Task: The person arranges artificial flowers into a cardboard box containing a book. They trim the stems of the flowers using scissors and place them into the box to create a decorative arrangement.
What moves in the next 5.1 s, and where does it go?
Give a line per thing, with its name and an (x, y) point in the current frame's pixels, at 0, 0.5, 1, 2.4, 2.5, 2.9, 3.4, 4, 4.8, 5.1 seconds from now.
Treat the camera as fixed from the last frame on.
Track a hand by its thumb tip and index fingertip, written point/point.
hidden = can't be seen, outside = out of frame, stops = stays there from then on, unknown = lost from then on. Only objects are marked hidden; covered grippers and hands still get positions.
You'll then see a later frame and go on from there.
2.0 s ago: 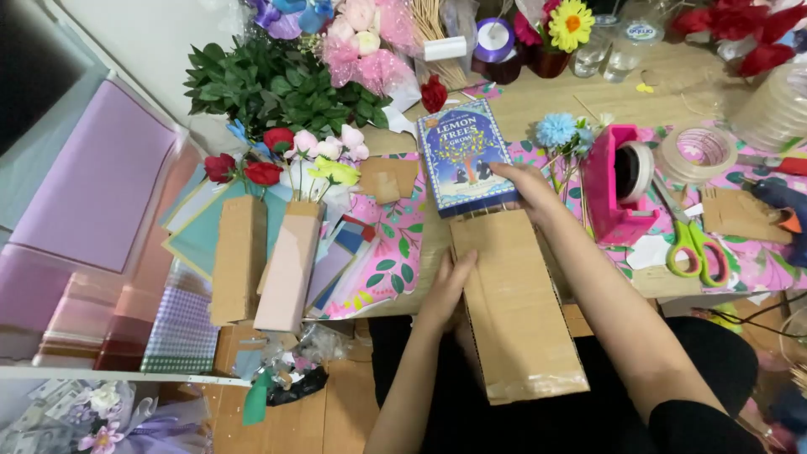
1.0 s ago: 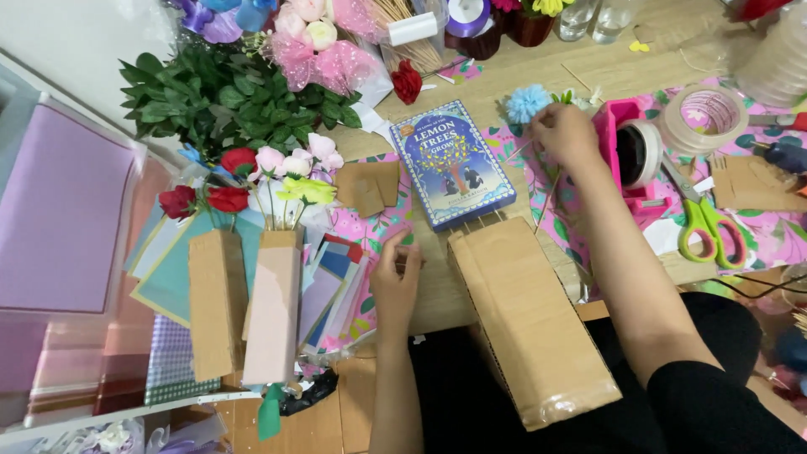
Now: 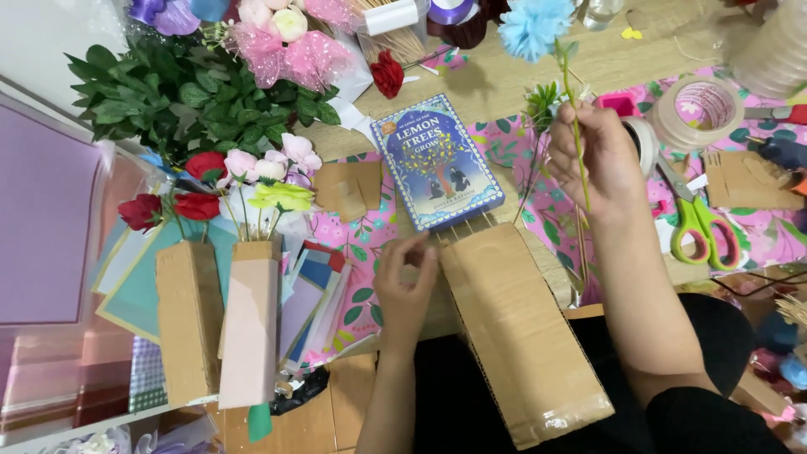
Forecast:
blue Lemon Trees book: (438, 161) (438, 161) (438, 161) (436, 166) (436, 165) (440, 167) (423, 149) (383, 16) outside outside
wide cardboard box with foam: (523, 334) (523, 334) (523, 334) (523, 334) (523, 334) (523, 334) (529, 339) (494, 261) (492, 257) (490, 317)
light blue carnation: (536, 25) (627, 37) (571, 73) (494, 64) (494, 64) (494, 64) (494, 64) (494, 64) hidden hidden
white and blue lily with leaves: (545, 103) (545, 103) (545, 103) hidden hidden hidden (545, 107) (554, 113) (776, 93) outside
small cream flower sprig: (582, 95) (582, 95) hidden (566, 44) (552, 20) (558, 67) (571, 79) hidden hidden hidden
left hand: (430, 250)/(427, 235) (542, 259)/(545, 252) (422, 244)/(398, 235) (439, 207)/(404, 202) (431, 214)/(406, 208) (440, 208)/(412, 206) (424, 208)/(400, 201) (375, 121)/(325, 81) (405, 135)/(349, 67) (409, 152)/(353, 76)
right hand: (579, 109)/(567, 115) (583, 169)/(571, 167) (528, 169)/(510, 184) (522, 117)/(522, 112) (540, 101)/(543, 95) (526, 126)/(524, 121) (519, 180)/(539, 183) (570, 162)/(560, 176) (592, 132)/(581, 140) (536, 162)/(543, 183)

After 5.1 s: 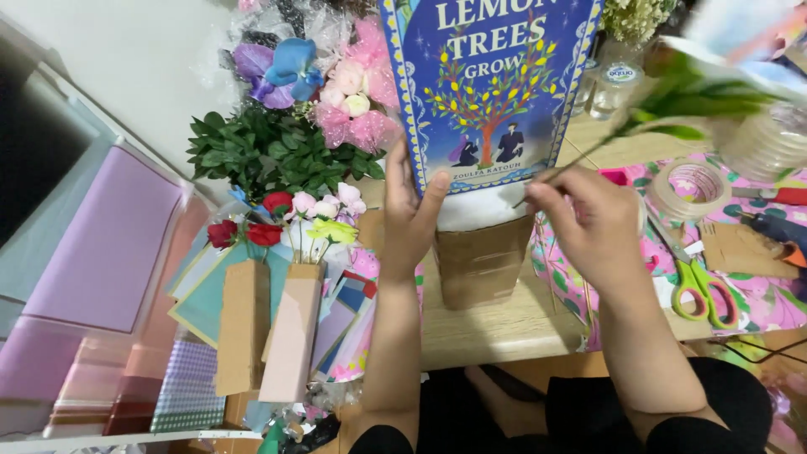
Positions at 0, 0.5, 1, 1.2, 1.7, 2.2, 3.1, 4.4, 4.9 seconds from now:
blue Lemon Trees book: (488, 82) (487, 83) (481, 89) (482, 92) (479, 93) (485, 91) (485, 98) (487, 101) (494, 103)
wide cardboard box with foam: (483, 250) (481, 271) (477, 265) (477, 263) (478, 262) (475, 259) stops
white and blue lily with leaves: (700, 91) (580, 89) (657, 115) (610, 121) (695, 77) (656, 126) (640, 143) (672, 126) (653, 118)
left hand: (441, 173)/(409, 127) (439, 182)/(406, 136) (436, 184)/(399, 139) (437, 184)/(401, 139) (439, 192)/(412, 152) (443, 191)/(413, 152) (441, 190)/(414, 151) (439, 192)/(420, 155) (441, 192)/(423, 154)
right hand: (527, 185)/(533, 200) (500, 201)/(512, 211) (509, 196)/(523, 205) (503, 198)/(514, 208) (523, 186)/(530, 188) (512, 196)/(517, 204) (509, 205)/(510, 208) (544, 183)/(541, 189) (542, 180)/(539, 201)

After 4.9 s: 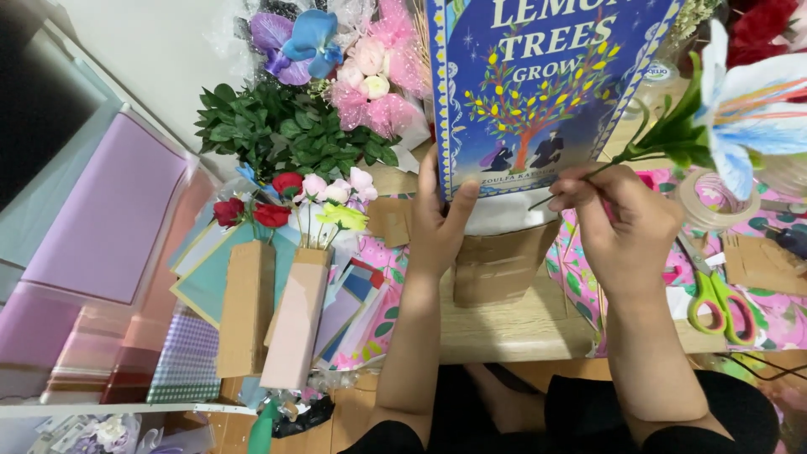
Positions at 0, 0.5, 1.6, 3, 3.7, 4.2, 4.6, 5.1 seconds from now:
blue Lemon Trees book: (536, 86) (538, 89) (542, 87) (539, 94) (544, 93) (517, 94) (457, 107) (467, 172)
wide cardboard box with foam: (502, 252) (504, 248) (502, 246) (493, 240) (486, 246) (498, 246) (504, 265) (502, 327)
white and blue lily with leaves: (719, 113) (720, 123) (643, 121) (662, 212) (735, 159) (658, 192) (613, 191) (616, 271)
left hand: (470, 180)/(450, 138) (470, 183)/(448, 142) (478, 183)/(445, 138) (466, 187)/(452, 145) (470, 189)/(450, 142) (465, 175)/(431, 130) (429, 134)/(402, 114) (455, 202)/(433, 203)
right hand: (580, 174)/(575, 197) (554, 189)/(549, 200) (526, 194)/(541, 212) (734, 210)/(693, 215) (576, 198)/(586, 193) (604, 212)/(589, 214) (526, 250)/(526, 247) (531, 306)/(531, 312)

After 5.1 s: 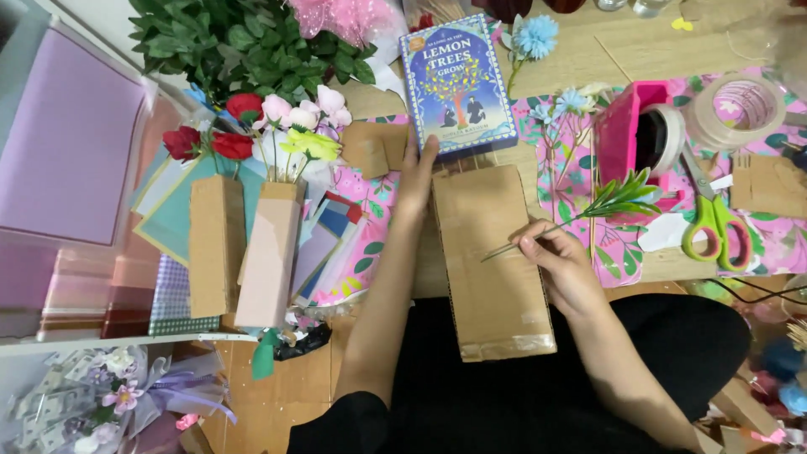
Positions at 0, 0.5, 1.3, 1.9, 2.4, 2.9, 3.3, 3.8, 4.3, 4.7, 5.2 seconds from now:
blue Lemon Trees book: (458, 86) (457, 102) stops
white and blue lily with leaves: (620, 198) (671, 152) (410, 169) (427, 174) (404, 183) (381, 183) (384, 198) (390, 187) (427, 148) (465, 129) (459, 113)
red utility knife: (794, 120) (794, 120) (794, 120) (794, 120) (794, 120) (794, 120) (794, 120) (794, 120) (794, 120) (794, 120) outside
left hand: (442, 123)/(419, 124) (432, 140)/(414, 137) (486, 223)/(497, 230) (498, 225)/(508, 230) (497, 241)/(507, 245) (490, 241)/(497, 241) (506, 248)/(507, 245) (507, 239)/(505, 242) (503, 224)/(508, 225) (523, 221)/(527, 221) (521, 218)/(528, 213)
right hand: (524, 237)/(524, 244) (618, 212)/(600, 223) (567, 291)/(565, 274) (561, 292)/(563, 285) (565, 291)/(564, 292) (567, 296)/(556, 292) (560, 305)/(557, 292) (549, 286)/(554, 277) (544, 288)/(538, 303) (543, 291)/(533, 304) (566, 289)/(553, 306)

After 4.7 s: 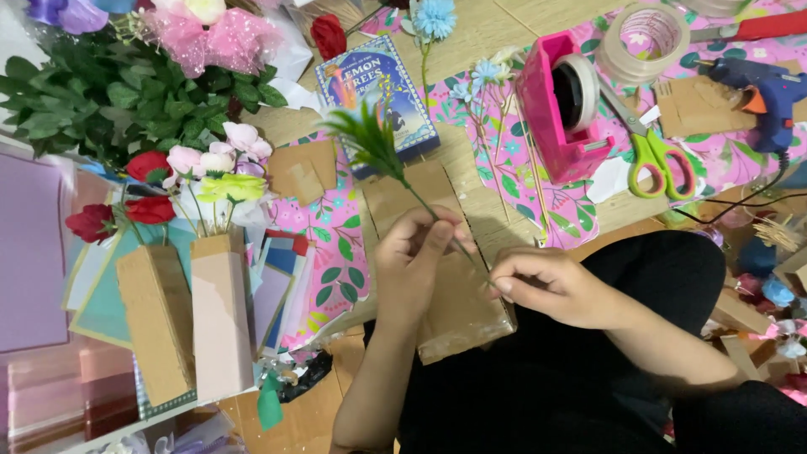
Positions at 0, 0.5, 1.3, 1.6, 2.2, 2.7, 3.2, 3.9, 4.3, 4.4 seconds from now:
white and blue lily with leaves: (368, 139) (355, 125) (394, 251) (416, 255) (587, 334) (576, 343) (574, 340) (572, 336) (561, 337) (559, 337)
red utility knife: (750, 29) (765, 23) (773, 20) outside outside (749, 179) (709, 179) (652, 202) (646, 215) (623, 224)
left hand: (452, 219)/(459, 216) (447, 218)/(457, 208) (483, 253)/(489, 250) (488, 244)/(492, 229) (653, 263)/(669, 259) (594, 262)/(605, 237) (609, 264)/(615, 225) (609, 274)/(628, 269) (596, 263)/(607, 266) (580, 252)/(593, 253)
right hand: (495, 282)/(490, 298) (513, 277)/(507, 297) (760, 52)/(784, 41) outside (727, 222)/(711, 199) (659, 222)/(663, 203) (700, 225)/(657, 211) (646, 279)/(639, 234) (626, 271)/(622, 224) (599, 263)/(606, 254)

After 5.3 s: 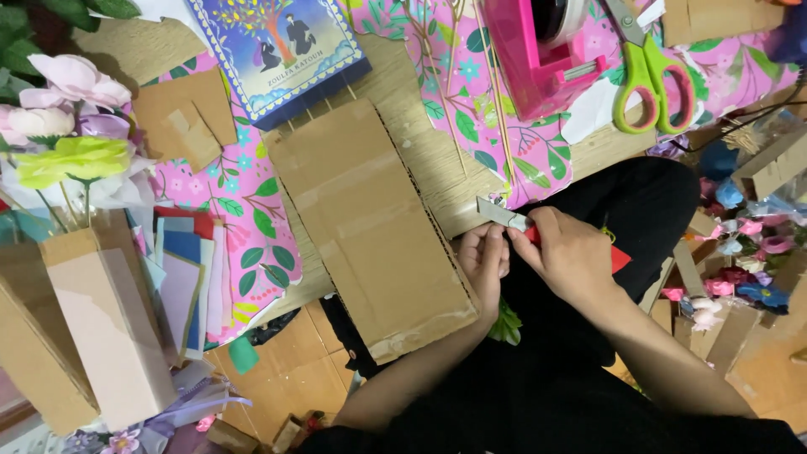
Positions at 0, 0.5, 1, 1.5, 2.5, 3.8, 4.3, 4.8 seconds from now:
white and blue lily with leaves: (506, 324) (500, 319) (497, 323) (496, 324) (510, 312) stops
red utility knife: (536, 231) (531, 231) (518, 222) (538, 238) (558, 222) (564, 219) (587, 199) (574, 224)
left hand: (492, 228)/(501, 229) (494, 229)/(503, 232) (494, 230)/(506, 236) (494, 230)/(508, 231) (520, 218)/(533, 223) (522, 214)/(538, 220) (517, 215)/(531, 223) (516, 213)/(530, 224)
right hand: (512, 231)/(535, 221) (509, 228)/(533, 225) (499, 218)/(523, 219) (521, 236)/(534, 234) (539, 218)/(558, 218) (544, 214)/(564, 210) (559, 190)/(587, 183) (550, 220)/(566, 213)

